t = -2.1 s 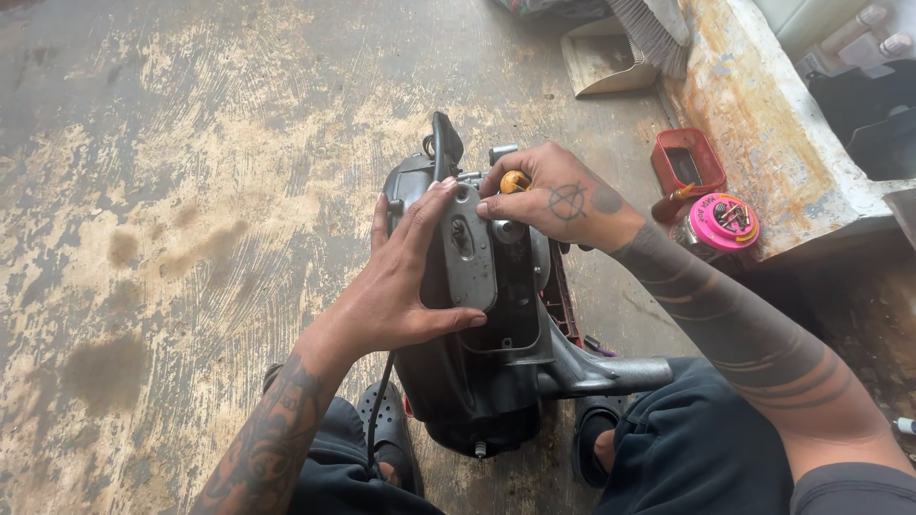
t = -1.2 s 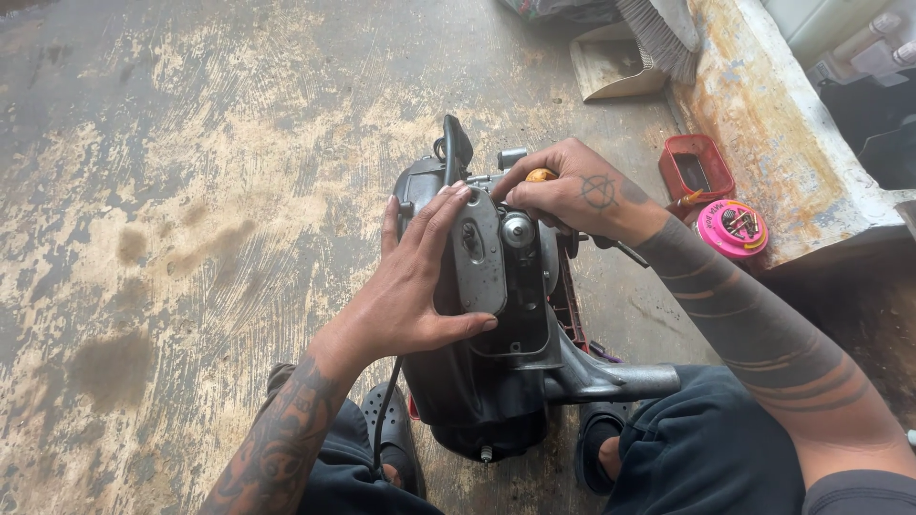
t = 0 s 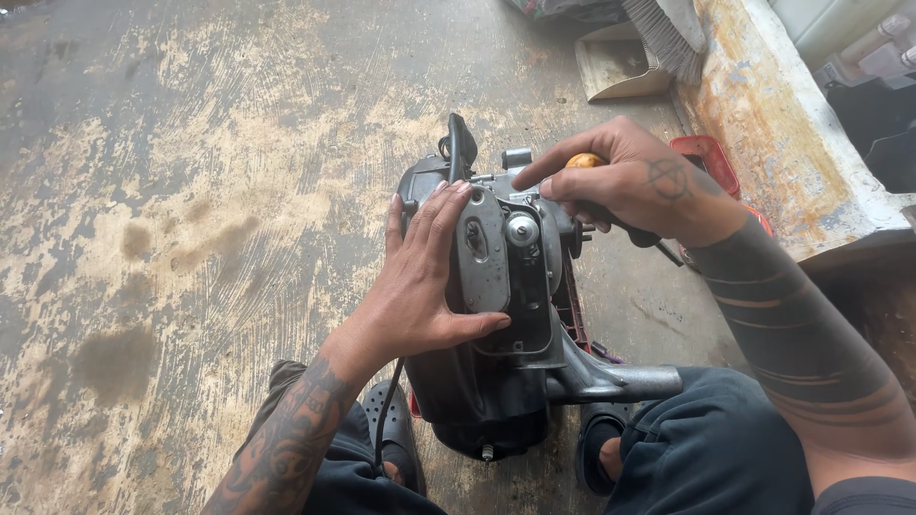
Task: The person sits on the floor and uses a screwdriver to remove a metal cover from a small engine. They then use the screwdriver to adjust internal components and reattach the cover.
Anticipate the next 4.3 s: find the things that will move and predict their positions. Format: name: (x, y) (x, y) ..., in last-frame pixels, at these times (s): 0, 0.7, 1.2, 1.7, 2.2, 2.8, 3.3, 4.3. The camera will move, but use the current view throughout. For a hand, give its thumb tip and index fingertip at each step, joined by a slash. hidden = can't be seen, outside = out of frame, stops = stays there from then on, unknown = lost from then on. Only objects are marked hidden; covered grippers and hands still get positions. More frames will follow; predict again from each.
orange and black screwdriver: (613, 203) (654, 187) (665, 183) (694, 173) (797, 171) (828, 176) (816, 184) (783, 179)
left hand: (506, 320)/(472, 191) (505, 321)/(481, 196) (507, 320)/(484, 197) (517, 319)/(489, 196) (495, 257)/(484, 225) (476, 254)/(498, 220) (473, 248)/(481, 238) (477, 197)/(479, 195)
right hand: (551, 189)/(519, 193) (586, 163)/(552, 162) (598, 149)/(562, 141) (617, 139)/(579, 132) (726, 133)/(681, 113) (755, 133)/(709, 112) (749, 136)/(705, 109) (729, 131)/(689, 111)

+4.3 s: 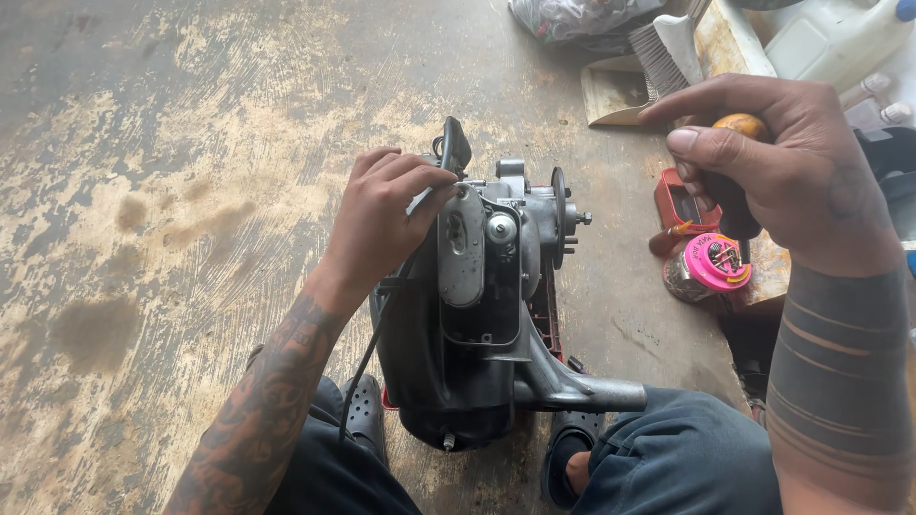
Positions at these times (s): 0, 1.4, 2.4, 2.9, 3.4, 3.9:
orange and black screwdriver: (731, 189) (714, 199) (712, 194) (747, 193) (833, 252) (776, 312)
oval metal filter cover: (459, 246) (466, 249) (456, 245) (458, 251) (466, 247) (491, 236)
left hand: (452, 189)/(454, 187) (470, 193)/(468, 196) (465, 181)/(456, 185) (465, 186)/(455, 190) (469, 191)/(459, 185) (480, 192)/(477, 185)
right hand: (684, 140)/(650, 119) (660, 152)/(633, 128) (666, 148)/(631, 124) (694, 136)/(663, 110) (784, 142)/(821, 184) (765, 265)/(742, 252)

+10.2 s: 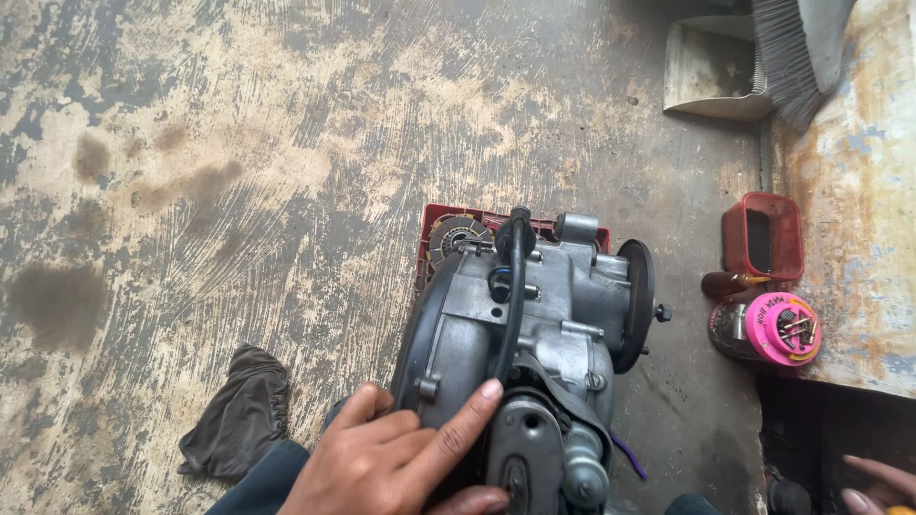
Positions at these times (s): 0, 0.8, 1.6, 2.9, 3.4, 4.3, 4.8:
orange and black screwdriver: hidden outside outside outside (827, 496) (845, 504) hidden
oval metal filter cover: (522, 461) (505, 458) (510, 455) (511, 502) (523, 481) (524, 451) (525, 436)
left hand: (501, 488)/(487, 385) outside/(500, 490) (494, 507)/(492, 505) (504, 429)/(513, 423) (529, 434)/(546, 433) (506, 443)/(506, 434) (512, 450)/(527, 436)
right hand: (845, 493)/(848, 458) outside/(783, 474) outside/(717, 482) outside/(767, 478) (791, 482)/(792, 447) (811, 492)/(812, 455) (812, 504)/(812, 464)

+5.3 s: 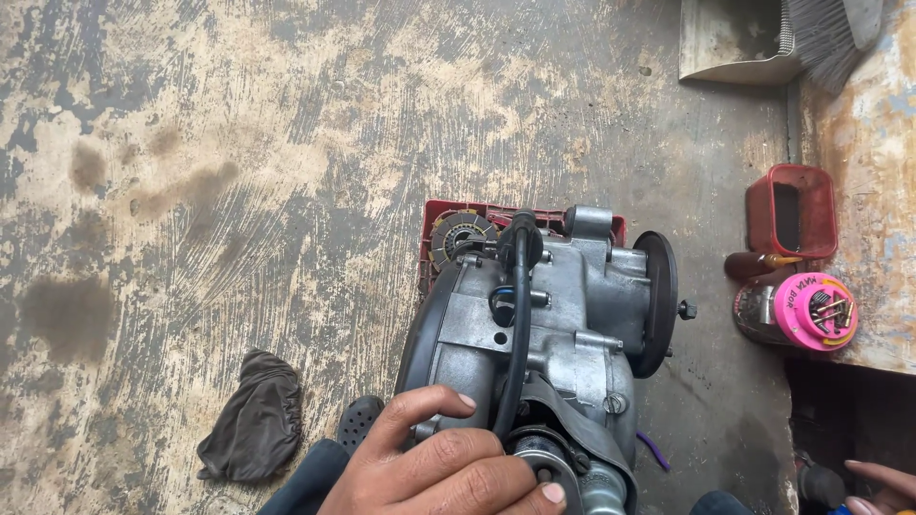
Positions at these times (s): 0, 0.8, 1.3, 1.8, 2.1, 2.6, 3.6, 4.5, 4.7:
orange and black screwdriver: hidden (890, 506) outside outside outside outside outside outside outside
oval metal filter cover: (548, 484) outside (504, 431) (487, 417) (484, 445) (269, 453) (261, 389) (262, 386) (254, 387)
left hand: (552, 494)/(555, 485) outside (564, 485)/(457, 469) (522, 439)/(449, 434) (519, 471)/(450, 466) (280, 487)/(288, 454) (261, 429)/(295, 398) (259, 424)/(296, 390) (252, 425)/(284, 395)
right hand: (843, 498)/(843, 455) (854, 494)/(857, 452) outside/(837, 484) outside outside outside (542, 443)/outside outside outside

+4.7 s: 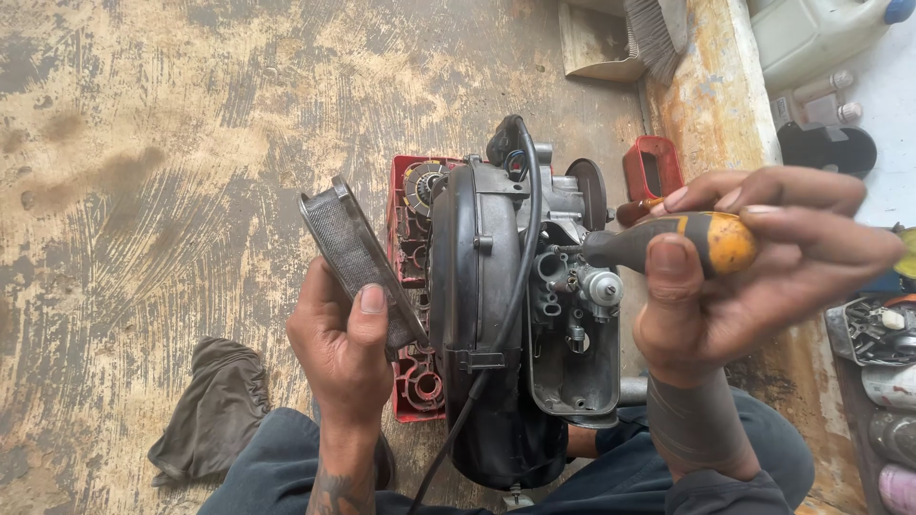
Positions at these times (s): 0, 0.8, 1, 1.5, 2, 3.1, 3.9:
orange and black screwdriver: (661, 246) (652, 247) (678, 229) (699, 255) (695, 251) (723, 242) (713, 246)
oval metal filter cover: (361, 265) (361, 275) (362, 273) (370, 277) (370, 283) (364, 287) (362, 292)
left hand: (372, 292)/(380, 278) (373, 299)/(379, 290) (372, 302)/(381, 287) (376, 303)/(390, 289) (376, 306)/(393, 292) (366, 311)/(380, 280) (354, 320)/(382, 298)
right hand: (679, 227)/(785, 215) (655, 253)/(698, 225) (747, 249)/(749, 173) (746, 320)/(768, 224) (681, 283)/(733, 221) (763, 275)/(750, 194) (832, 196)/(691, 187)

